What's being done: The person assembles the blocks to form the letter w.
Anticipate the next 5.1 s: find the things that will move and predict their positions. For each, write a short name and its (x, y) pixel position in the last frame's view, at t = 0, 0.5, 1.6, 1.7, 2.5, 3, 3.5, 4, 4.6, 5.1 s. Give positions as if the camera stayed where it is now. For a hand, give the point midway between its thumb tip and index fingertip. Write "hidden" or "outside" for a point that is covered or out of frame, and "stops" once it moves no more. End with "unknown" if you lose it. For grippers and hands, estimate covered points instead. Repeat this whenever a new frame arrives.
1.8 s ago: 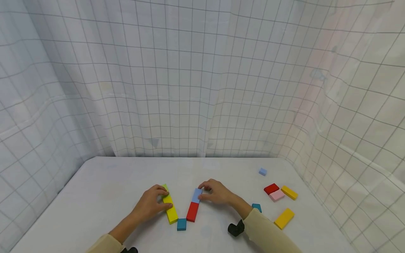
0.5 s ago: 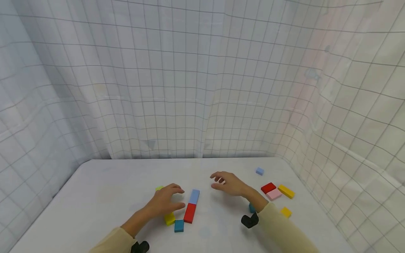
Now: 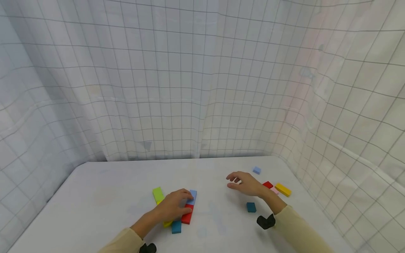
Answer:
small teal square block: (251, 207) (251, 207) (251, 207) (251, 206) (232, 195) (220, 191) (208, 189) (201, 187) stops
right hand: (220, 182) (234, 190) (243, 208) (243, 208) (225, 196) (212, 192) (201, 189) (194, 188) stops

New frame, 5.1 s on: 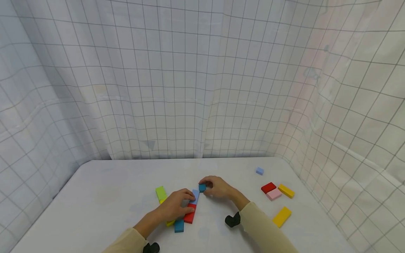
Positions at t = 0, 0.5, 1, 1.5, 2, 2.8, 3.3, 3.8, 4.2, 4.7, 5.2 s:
yellow rectangular block: (286, 190) (286, 190) (286, 190) (286, 190) (286, 190) (286, 190) (286, 190) (286, 189) (281, 182) (264, 180) (250, 181)
right hand: (195, 188) (195, 188) (202, 185) (222, 180) (242, 178) (270, 183) (278, 189) (278, 189) (272, 182) (255, 180) (243, 182)

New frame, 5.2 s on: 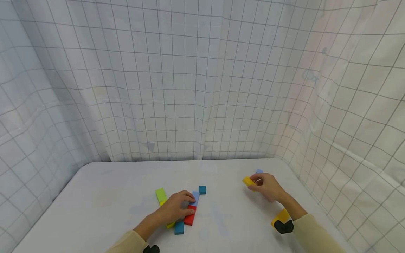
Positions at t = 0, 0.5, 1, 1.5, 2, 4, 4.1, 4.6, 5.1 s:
yellow rectangular block: (250, 183) (236, 187) (221, 194) (214, 197) stops
right hand: (243, 183) (229, 189) (214, 195) (206, 198) (204, 198) (205, 198) (205, 198) (218, 192) (238, 185)

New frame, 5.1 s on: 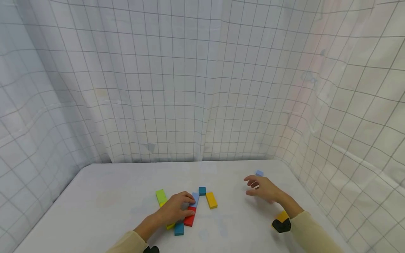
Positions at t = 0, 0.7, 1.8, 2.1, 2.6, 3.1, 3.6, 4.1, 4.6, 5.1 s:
red rectangular block: (268, 190) (268, 190) (268, 189) (267, 187) (255, 186) (244, 190) (237, 197) (231, 204) (222, 211) (219, 219)
right hand: (238, 186) (257, 188) (261, 190) (260, 188) (249, 188) (237, 190) (229, 197) (222, 204) (214, 211) (211, 218)

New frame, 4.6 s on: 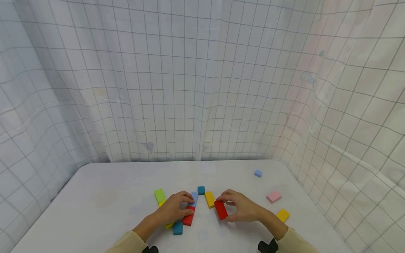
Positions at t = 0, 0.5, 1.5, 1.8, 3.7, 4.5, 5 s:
red rectangular block: (221, 210) (219, 218) (216, 215) stops
right hand: (213, 210) (210, 218) (211, 215) (211, 214) (215, 205) (233, 179) (245, 172)

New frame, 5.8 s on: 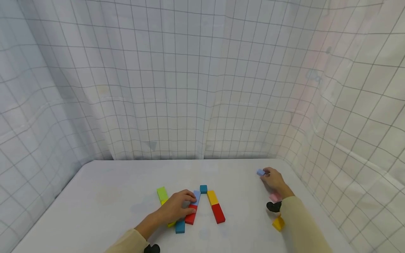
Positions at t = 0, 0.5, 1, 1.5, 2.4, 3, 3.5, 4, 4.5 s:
small light blue square block: (261, 172) (261, 173) (259, 172) (252, 175) (241, 187) (232, 196) (230, 212) (230, 223) (230, 225)
right hand: (256, 173) (257, 175) (254, 173) (246, 175) (235, 187) (227, 197) (224, 211) (224, 223) (224, 225)

